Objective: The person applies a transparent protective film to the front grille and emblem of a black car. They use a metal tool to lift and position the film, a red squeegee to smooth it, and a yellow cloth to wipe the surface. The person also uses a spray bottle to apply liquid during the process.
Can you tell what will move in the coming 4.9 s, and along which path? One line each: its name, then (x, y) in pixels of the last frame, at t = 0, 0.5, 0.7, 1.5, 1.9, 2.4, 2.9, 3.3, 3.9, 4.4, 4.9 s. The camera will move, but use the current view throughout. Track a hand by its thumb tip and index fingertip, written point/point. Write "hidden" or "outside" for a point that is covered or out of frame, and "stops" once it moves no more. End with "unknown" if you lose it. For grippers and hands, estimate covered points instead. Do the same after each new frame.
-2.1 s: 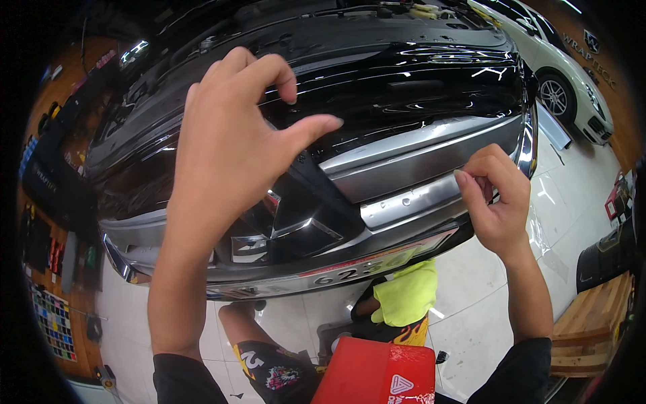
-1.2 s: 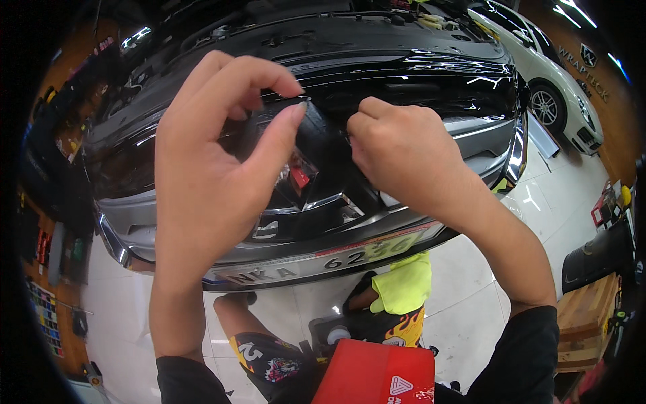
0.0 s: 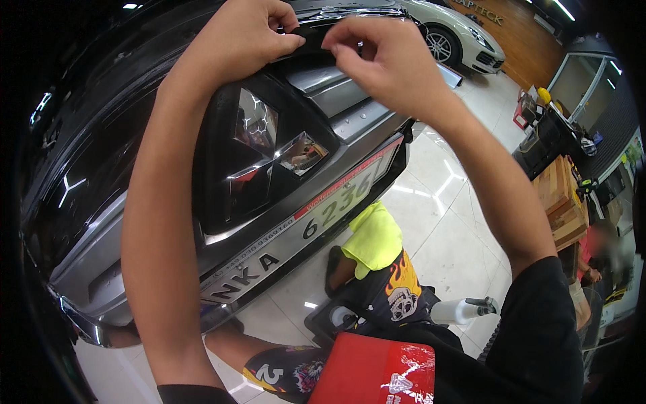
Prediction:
transparent protective film: (318, 40) (334, 48) (331, 42) (344, 39) (348, 40) (357, 40) (351, 40) (354, 41) (352, 41) (347, 43) (343, 41)
left hand: (294, 40)/(279, 29) (295, 34)/(276, 29) (292, 33)/(272, 30) (286, 44)/(270, 35) (273, 49)/(260, 43) (269, 52)/(259, 45) (270, 52)/(257, 45) (268, 54)/(256, 48) (269, 54)/(259, 47) (277, 49)/(263, 45) (283, 41)/(264, 43)
right hand: (336, 50)/(330, 42) (320, 71)/(301, 62) (319, 70)/(297, 56) (325, 73)/(298, 59) (319, 69)/(295, 61) (300, 70)/(273, 60) (297, 83)/(256, 75) (292, 82)/(248, 73) (300, 79)/(256, 72) (303, 86)/(259, 78) (357, 141)/(316, 138)

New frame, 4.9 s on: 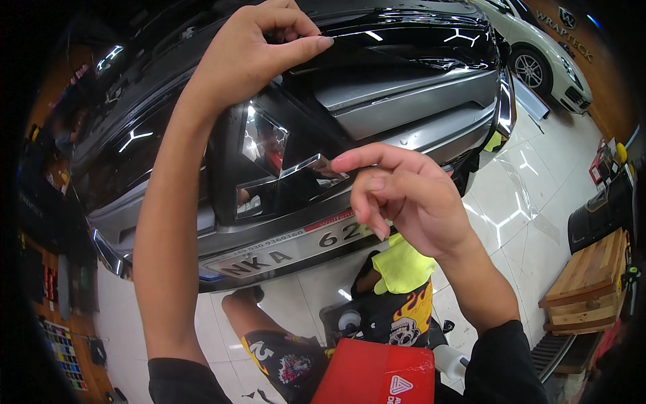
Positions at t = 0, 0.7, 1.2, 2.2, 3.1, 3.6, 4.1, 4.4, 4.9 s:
transparent protective film: (394, 53) (399, 51) (318, 30) (351, 53) (398, 39) (415, 50) (373, 48) (368, 44) (383, 49)
left hand: (320, 49)/(304, 48) (310, 43)/(293, 46) (289, 33)/(287, 37) (312, 21)/(302, 35) (310, 22)/(299, 31) (312, 26)/(298, 36) (307, 25)/(295, 40) (302, 23)/(290, 42) (302, 30)/(291, 45)
right hand: (375, 178)/(336, 163) (455, 268)/(449, 256) (486, 322)/(482, 308) (332, 83)/(371, 52) (323, 71)/(317, 45) (316, 81)/(324, 50) (362, 68)/(389, 47) (401, 62)/(417, 49) (404, 63)/(426, 49)

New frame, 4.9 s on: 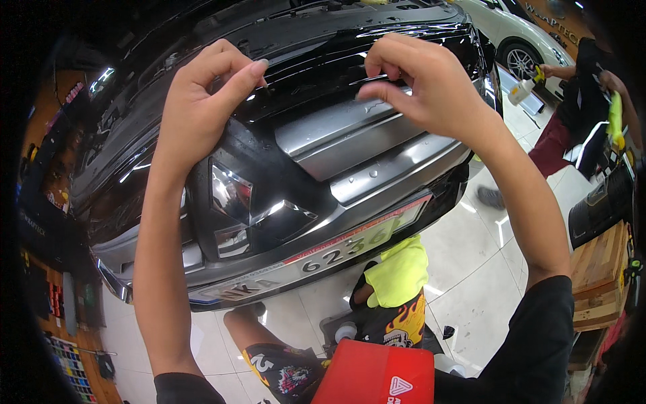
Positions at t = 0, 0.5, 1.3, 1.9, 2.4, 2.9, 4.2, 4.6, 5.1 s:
transparent protective film: (343, 79) (359, 75) (355, 71) (354, 73) (379, 71) (411, 68) (386, 83) (364, 81) (370, 88)
left hand: (258, 72)/(250, 87) (265, 78)/(256, 80) (269, 79)/(260, 77) (271, 77)/(263, 76) (317, 81)/(312, 65) (400, 76)/(399, 70) (391, 95)/(378, 85) (375, 96)/(375, 89) (395, 107)/(392, 92)
right hand: (368, 89)/(390, 71) (424, 91)/(422, 80) (330, 143)/(309, 111) (410, 111)/(399, 84) (438, 94)/(421, 84) (448, 105)/(425, 91) (410, 79)/(410, 88) (416, 82)/(415, 88) (405, 92)/(408, 106)

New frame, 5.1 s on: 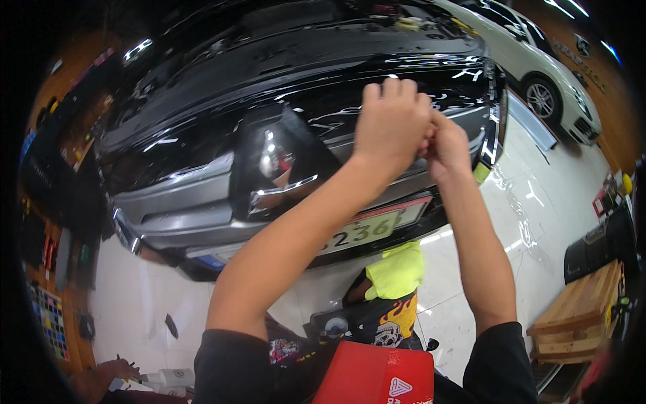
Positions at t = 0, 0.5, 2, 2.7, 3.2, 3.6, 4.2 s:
transparent protective film: (394, 101) (408, 93) (377, 104) stops
left hand: (411, 119)/(411, 107) (398, 116)/(404, 107) (345, 309)/(354, 303) (330, 331)/(328, 319) (341, 312)/(344, 306) (335, 295)/(332, 296) (264, 307)/(268, 293)
right hand: (421, 108)/(422, 120) (430, 120)/(424, 105) (435, 279)/(436, 277) (405, 312)/(400, 305) (429, 283)/(431, 285) (387, 104)/(382, 99) (231, 49)/(236, 47)

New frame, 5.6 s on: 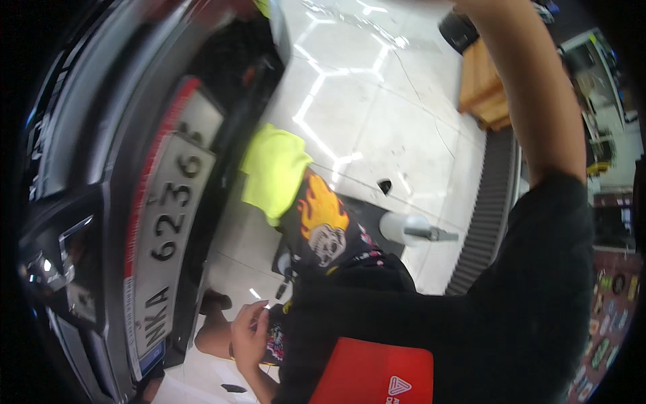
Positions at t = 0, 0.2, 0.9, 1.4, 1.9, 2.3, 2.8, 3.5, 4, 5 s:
left hand: (265, 313)/(265, 305) (251, 304)/(252, 296) (295, 313)/(287, 303) (273, 366)/(264, 364) (277, 339)/(280, 324) (257, 331)/(259, 319) (168, 394)/(161, 387) unknown
right hand: (252, 35)/(241, 43) (454, 130)/(441, 132) (391, 253)/(385, 246) (383, 227)/(376, 227) (323, 202)/(327, 175) (258, 219)/(258, 185) (256, 216)/(257, 181) (284, 205)/(290, 167) (344, 246)/(350, 222) (259, 207)/(280, 203)

